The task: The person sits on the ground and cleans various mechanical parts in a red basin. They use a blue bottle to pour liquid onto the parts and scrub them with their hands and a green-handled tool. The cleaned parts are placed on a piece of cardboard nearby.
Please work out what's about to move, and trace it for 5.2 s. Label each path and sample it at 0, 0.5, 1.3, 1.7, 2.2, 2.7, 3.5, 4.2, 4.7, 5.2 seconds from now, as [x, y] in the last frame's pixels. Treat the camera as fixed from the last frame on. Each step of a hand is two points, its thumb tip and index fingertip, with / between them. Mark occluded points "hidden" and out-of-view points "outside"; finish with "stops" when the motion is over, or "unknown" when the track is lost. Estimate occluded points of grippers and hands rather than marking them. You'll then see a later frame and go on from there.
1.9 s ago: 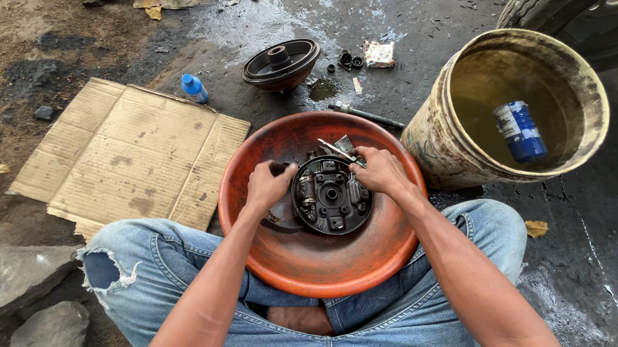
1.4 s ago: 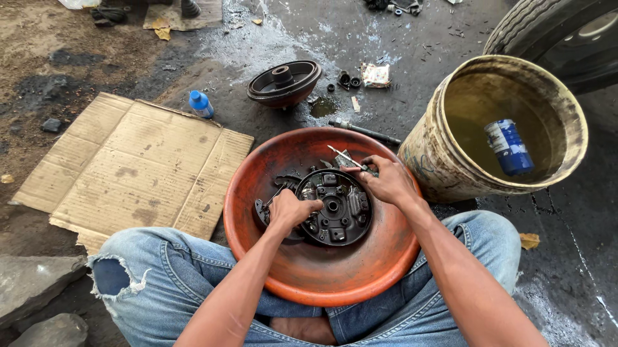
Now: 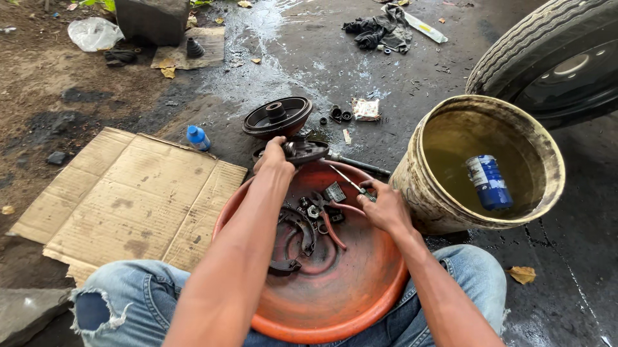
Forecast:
green-handled screwdriver: [355, 186] [341, 206] [318, 256] stops
blue cut-off bottle with white label: [489, 182] [489, 182] [489, 182] [475, 168] [459, 150] [365, 176] [294, 251] [330, 222] [333, 218] [333, 212]
handful of small metal nuts and washers: [307, 204] [307, 204] [307, 204] [307, 204] [307, 204] [293, 224] [293, 231] hidden hidden [293, 200]
left hand: [280, 135]/[272, 156] [292, 189]/[290, 203] [274, 205]/[278, 214] [273, 207]/[276, 214] [276, 208]/[278, 216] [283, 207]/[290, 221] [274, 197]/[285, 217] [266, 229]/[266, 227] [295, 218]/[278, 209] [296, 206]/[289, 197]
right hand: [360, 197]/[364, 183] [336, 211]/[345, 201] [435, 159]/[453, 154] [469, 164]/[471, 165] [449, 127]/[473, 128] [348, 163]/[370, 140] [279, 259]/[267, 220] [318, 227]/[326, 209] [321, 226]/[325, 202] [325, 224]/[333, 192]

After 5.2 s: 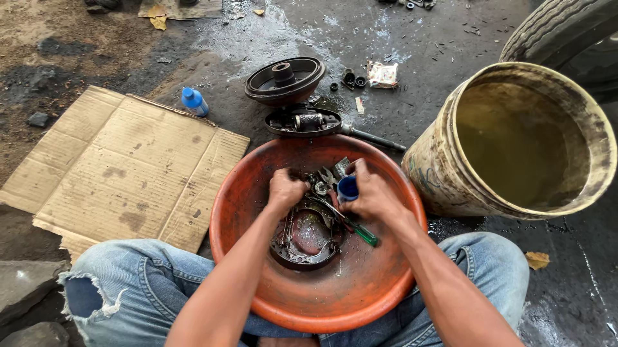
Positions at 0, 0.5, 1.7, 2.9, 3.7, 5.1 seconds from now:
blue cut-off bottle with white label: [350, 193] [332, 198] [328, 199] [355, 191] [356, 185] [355, 177]
handful of small metal nuts and washers: [301, 177] [311, 193] [312, 205] [305, 201] [300, 199] hidden
left hand: [306, 184]/[298, 175] [316, 191]/[322, 189] [311, 194]/[318, 197] [312, 191]/[308, 189] [300, 182]/[307, 187] [307, 181]/[309, 174]
right hand: [340, 205]/[349, 171] [336, 207]/[330, 187] [329, 206]/[318, 186] [341, 199]/[347, 178] [336, 196]/[354, 170] [346, 195]/[348, 160]

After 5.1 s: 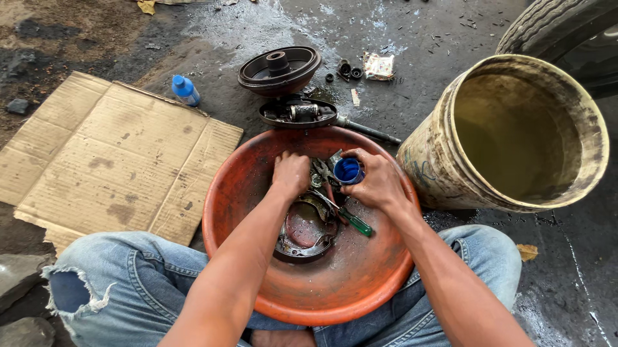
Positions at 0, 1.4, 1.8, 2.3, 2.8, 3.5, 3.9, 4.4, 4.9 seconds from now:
blue cut-off bottle with white label: [350, 173] [305, 224] [276, 226] [321, 212] [338, 214] [333, 209] [354, 179] [369, 181] [362, 206]
handful of small metal nuts and washers: hidden [309, 196] [314, 209] [305, 188] [297, 190] [295, 190] [291, 186] [286, 181] [280, 176]
left hand: [301, 175]/[303, 168] [302, 171]/[318, 195] [318, 185]/[322, 201] [312, 179]/[300, 172] [294, 169]/[299, 185] [293, 175]/[300, 174] [310, 183]/[303, 173] [321, 187]/[315, 169] [286, 169]/[285, 169]
right hand: [341, 191]/[343, 155] [336, 201]/[335, 168] [320, 202]/[304, 171] [345, 206]/[347, 163] [355, 187]/[359, 174] [349, 189]/[358, 174] [355, 170]/[373, 161] [352, 180]/[369, 173] [354, 187]/[380, 178]

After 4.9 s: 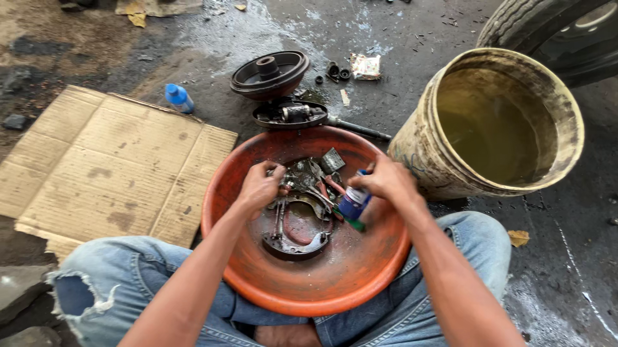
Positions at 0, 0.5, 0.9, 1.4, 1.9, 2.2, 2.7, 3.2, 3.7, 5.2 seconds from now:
blue cut-off bottle with white label: [356, 197] [341, 213] stops
red-handled pliers: [325, 184] [325, 184] [335, 211] [350, 253] [348, 239] [346, 227] [341, 200] stops
curved black brake shoe pair: [298, 226] [298, 226] [298, 226] [298, 226] [311, 232] stops
small grey rectangular plate: [332, 161] [332, 161] [354, 167] [374, 194] [333, 175] stops
handful of small metal nuts and washers: [277, 177] [271, 178] [284, 175] [286, 181] [287, 186] [288, 190] [292, 194] [279, 201] [290, 197] [294, 206]
left hand: [282, 170]/[281, 170] [274, 181]/[275, 167] [291, 176]/[284, 165] [298, 199]/[289, 195] [283, 204]/[281, 198] [280, 172]/[291, 176] [282, 171]/[297, 179] [238, 161]/[290, 165] [242, 160]/[302, 162] [294, 166]/[314, 187]
right hand: [349, 183]/[374, 174] [318, 183]/[329, 161] [333, 193]/[335, 187] [337, 228]/[348, 212] [307, 162]/[305, 163] [300, 158]/[292, 165] [301, 188]/[297, 172] [292, 206]/[270, 187] [287, 201]/[285, 182] [296, 221]/[293, 198]

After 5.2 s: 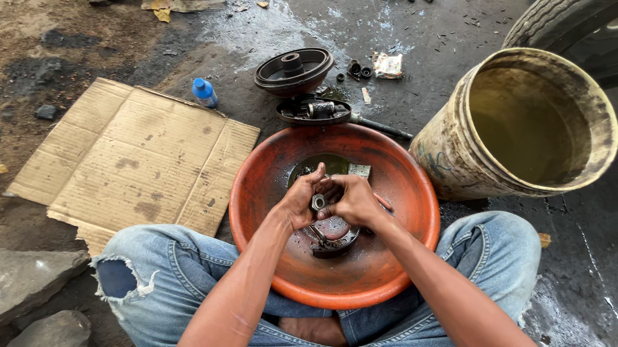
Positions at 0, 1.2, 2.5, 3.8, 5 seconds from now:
handful of small metal nuts and washers: [320, 201] [296, 189] [329, 187] [333, 182] [331, 193]
left hand: [320, 162]/[339, 183] [291, 159]/[303, 169] [324, 168]/[332, 171] [331, 185]/[339, 178] [324, 167]/[332, 182]
right hand: [321, 216]/[318, 194] [318, 145]/[313, 157] [336, 166]/[324, 168] [334, 192]/[336, 169] [329, 189]/[329, 184]

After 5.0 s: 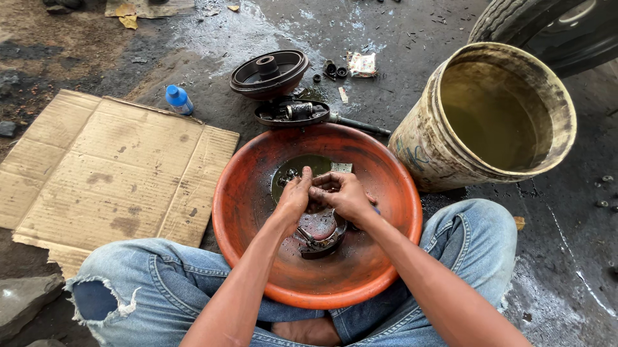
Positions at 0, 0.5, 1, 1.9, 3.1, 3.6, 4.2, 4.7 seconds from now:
small grey rectangular plate: [342, 169] [327, 166] [314, 163] [343, 189] hidden hidden hidden hidden
handful of small metal nuts and washers: [315, 195] [309, 189] [276, 186] [278, 185] [309, 203] [307, 198] [308, 196] [313, 194]
left hand: [306, 168]/[315, 183] [306, 175]/[311, 181] [276, 169]/[275, 173] [278, 172]/[278, 175] [313, 189]/[320, 195] [310, 186]/[312, 184] [308, 179]/[314, 188] [311, 166]/[310, 189]
right hand: [313, 191]/[312, 186] [323, 175]/[319, 174] [307, 188]/[315, 171] [330, 162]/[344, 160] [320, 197]/[319, 187] [314, 196]/[312, 189] [311, 190]/[311, 182] [312, 193]/[311, 190]

